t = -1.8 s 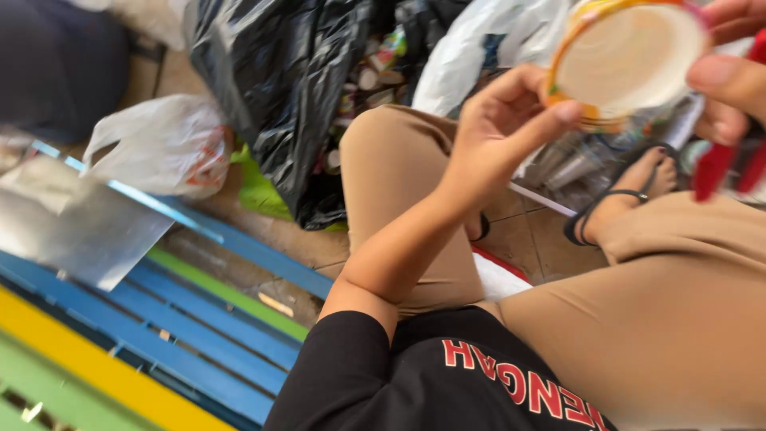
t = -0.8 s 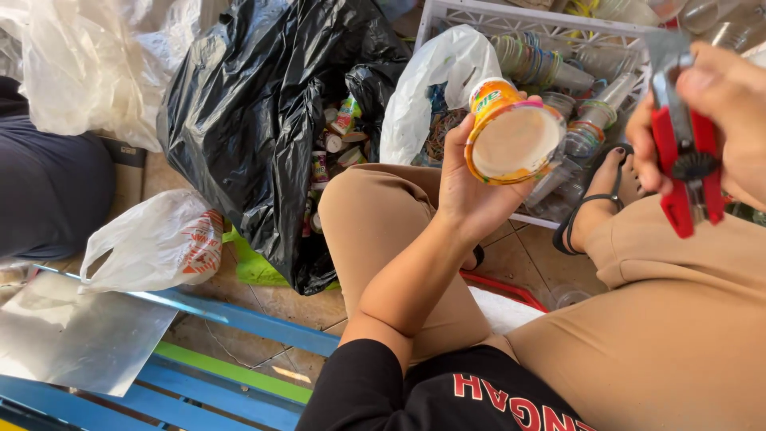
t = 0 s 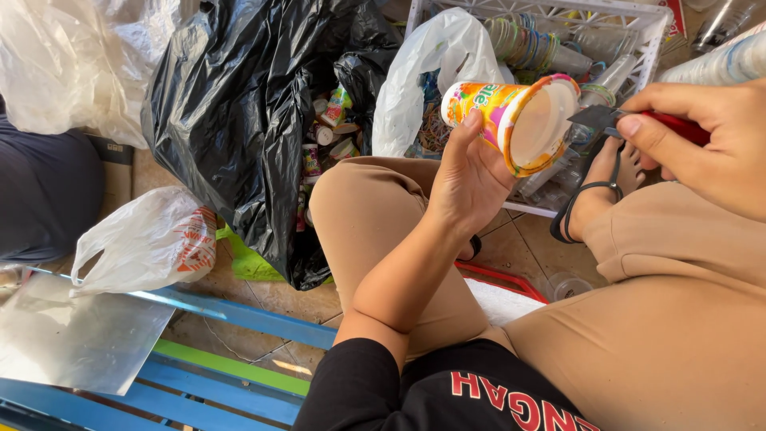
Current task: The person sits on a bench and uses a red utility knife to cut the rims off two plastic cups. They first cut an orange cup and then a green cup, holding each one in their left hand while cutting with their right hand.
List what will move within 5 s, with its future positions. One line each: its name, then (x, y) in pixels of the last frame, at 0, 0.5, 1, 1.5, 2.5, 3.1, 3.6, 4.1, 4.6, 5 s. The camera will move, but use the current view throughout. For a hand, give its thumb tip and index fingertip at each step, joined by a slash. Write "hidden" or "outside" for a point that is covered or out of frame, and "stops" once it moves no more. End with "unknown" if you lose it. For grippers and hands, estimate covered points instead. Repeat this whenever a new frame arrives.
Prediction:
orange printed plastic cup: (510, 117) (505, 116) (511, 118) (505, 117) (507, 116) (508, 117) (495, 110) (500, 114) (476, 113) (474, 117)
red utility knife: (668, 127) (662, 139) (653, 125) (647, 133) (642, 135) (631, 139) (632, 162) (626, 182) (612, 191) (591, 192)
left hand: (476, 118)/(512, 100) (466, 114)/(507, 96) (474, 117)/(510, 101) (470, 118)/(507, 100) (472, 122)/(504, 101) (474, 124)/(506, 102) (463, 121)/(489, 95) (468, 125)/(494, 98) (448, 130)/(472, 98) (448, 137)/(457, 103)
right hand: (632, 127)/(619, 131) (629, 138)/(612, 142) (622, 125)/(609, 133) (615, 131)/(602, 144) (608, 134)/(594, 142) (596, 138)/(587, 151) (595, 142)/(588, 165) (583, 145)/(572, 166) (571, 146)/(561, 168) (552, 146)/(555, 183)

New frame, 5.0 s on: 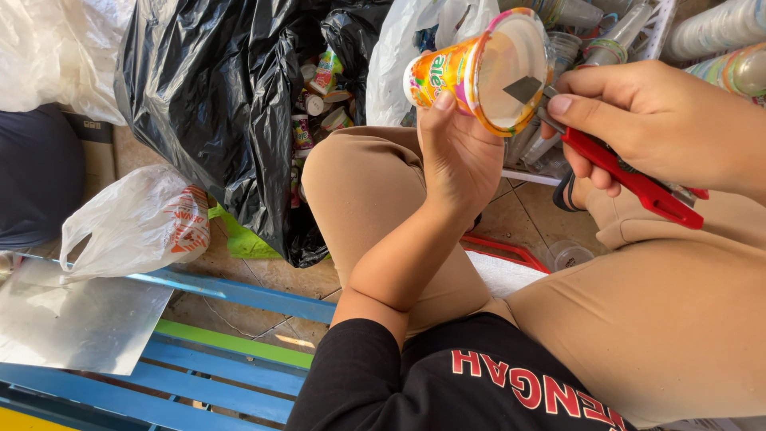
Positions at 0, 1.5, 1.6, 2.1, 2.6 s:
orange printed plastic cup: (478, 74) (469, 79) (464, 75) (458, 85) (452, 83)
red utility knife: (608, 158) (603, 140) (606, 142) (597, 149) (596, 132)
left hand: (447, 99)/(457, 59) (434, 83)/(436, 53) (426, 79)/(425, 49) (425, 91)/(422, 61) (431, 89)/(421, 52)
right hand: (565, 107)/(568, 148) (566, 108)/(553, 125) (565, 110)/(554, 121) (555, 112)/(538, 125) (559, 76)/(557, 120)

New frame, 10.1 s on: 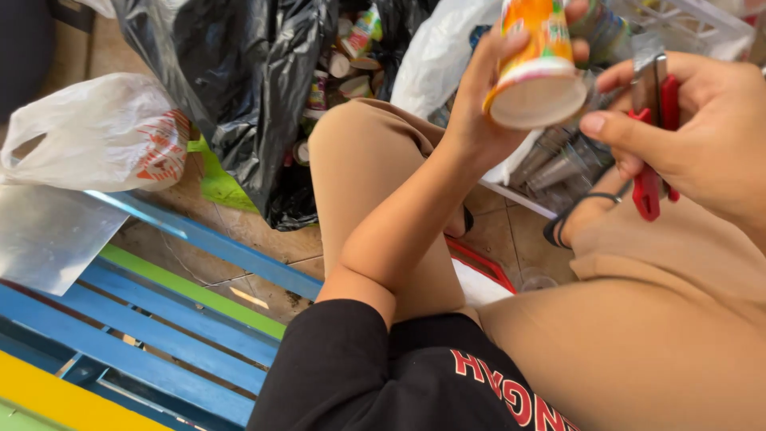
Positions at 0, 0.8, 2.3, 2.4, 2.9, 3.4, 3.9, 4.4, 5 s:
orange printed plastic cup: (535, 60) (624, 138) (577, 108) (578, 111) (581, 115) (572, 110) (554, 125) (572, 138) (563, 130)
red utility knife: (652, 126) (754, 150) (761, 159) (757, 162) (748, 172) (683, 213) (626, 206) (656, 210) (652, 222)
left hand: (518, 38)/(572, 7) (586, 117)/(636, 115) (603, 182)/(560, 61) (600, 185)/(563, 62) (607, 187)/(573, 70) (580, 141)/(560, 79) (576, 145)/(589, 96) (605, 160)/(600, 108) (579, 149)/(572, 112)
right hand: (598, 128)/(606, 90) (688, 131)/(698, 113) (717, 159)/(708, 165) (708, 161)/(696, 168) (698, 168)/(690, 177) (676, 144)/(656, 178) (639, 144)/(596, 168) (669, 131)/(628, 154) (650, 152)/(623, 175)

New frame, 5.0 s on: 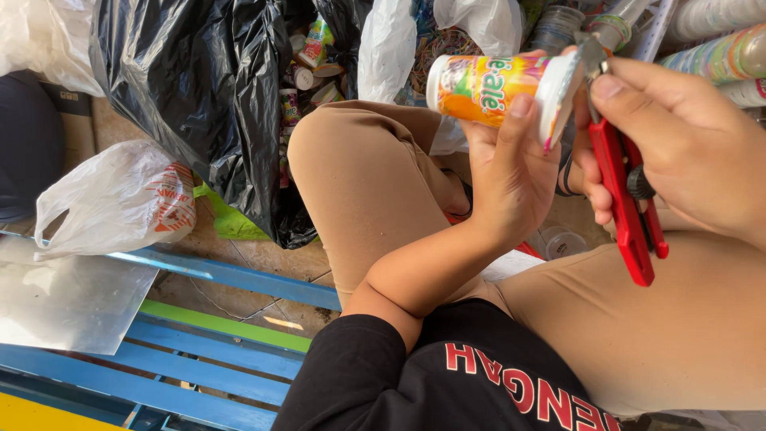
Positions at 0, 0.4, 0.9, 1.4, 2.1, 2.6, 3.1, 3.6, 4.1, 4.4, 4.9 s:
orange printed plastic cup: (503, 92) (504, 73) (492, 66) (503, 69) (499, 63) (516, 43) (518, 47) (512, 52) (500, 52) (502, 56) (506, 44)
red utility knife: (620, 165) (645, 174) (650, 188) (658, 193) (671, 189) (682, 175) (679, 170) (674, 177) (653, 179) (649, 185) (666, 173)
left hand: (522, 108)/(510, 70) (512, 91)/(504, 51) (501, 82)/(488, 45) (527, 90)/(494, 56) (525, 78)/(483, 38) (516, 84)/(462, 36) (534, 85)/(465, 39) (530, 80)/(456, 39) (519, 77)/(461, 37) (527, 76)/(460, 40) (505, 82)/(460, 28)
right hand: (601, 91)/(581, 122) (611, 85)/(591, 123) (607, 103)/(594, 144) (612, 104)/(600, 142) (607, 115)/(604, 150) (629, 76)/(612, 118) (625, 78)/(614, 119) (618, 99)/(609, 138) (602, 103)/(597, 139) (591, 116)/(575, 143) (620, 90)/(611, 124)

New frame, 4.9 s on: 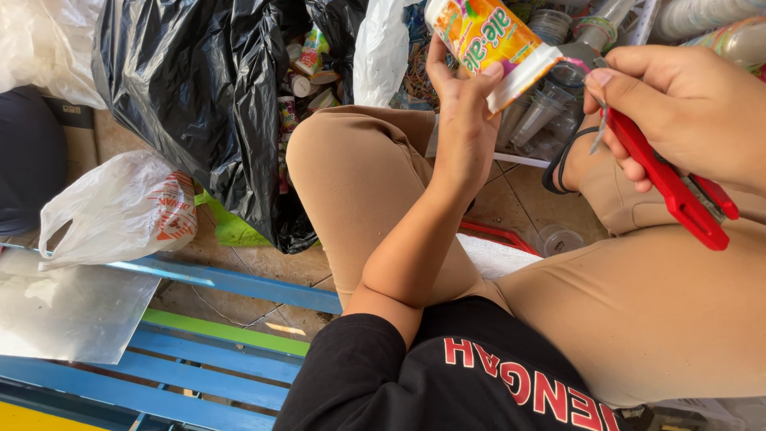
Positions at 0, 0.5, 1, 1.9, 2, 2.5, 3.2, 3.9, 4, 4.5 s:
orange printed plastic cup: (491, 42) (458, 49) (471, 68) (479, 65) (485, 66) (481, 63) (483, 59) (485, 38) (517, 19) (499, 5)
red utility knife: (652, 162) (669, 128) (646, 166) (644, 183) (643, 183) (647, 186) (644, 176) (621, 134) (630, 119) (645, 114)
left hand: (491, 79)/(446, 29) (481, 83)/(400, 36) (488, 111)/(402, 48) (494, 109)/(424, 38) (502, 108)/(433, 37) (487, 100)/(429, 40) (500, 90)/(432, 43) (492, 71)/(445, 25) (499, 44)/(460, 10) (512, 44)/outside
right hand: (604, 83)/(597, 116) (646, 43)/(627, 68) (594, 98)/(593, 132) (584, 113)/(600, 156) (586, 111)/(589, 151) (586, 111)/(586, 153) (583, 97)/(599, 141) (570, 62)/(570, 96) (584, 27)/(580, 63) (587, 29)/(588, 68)

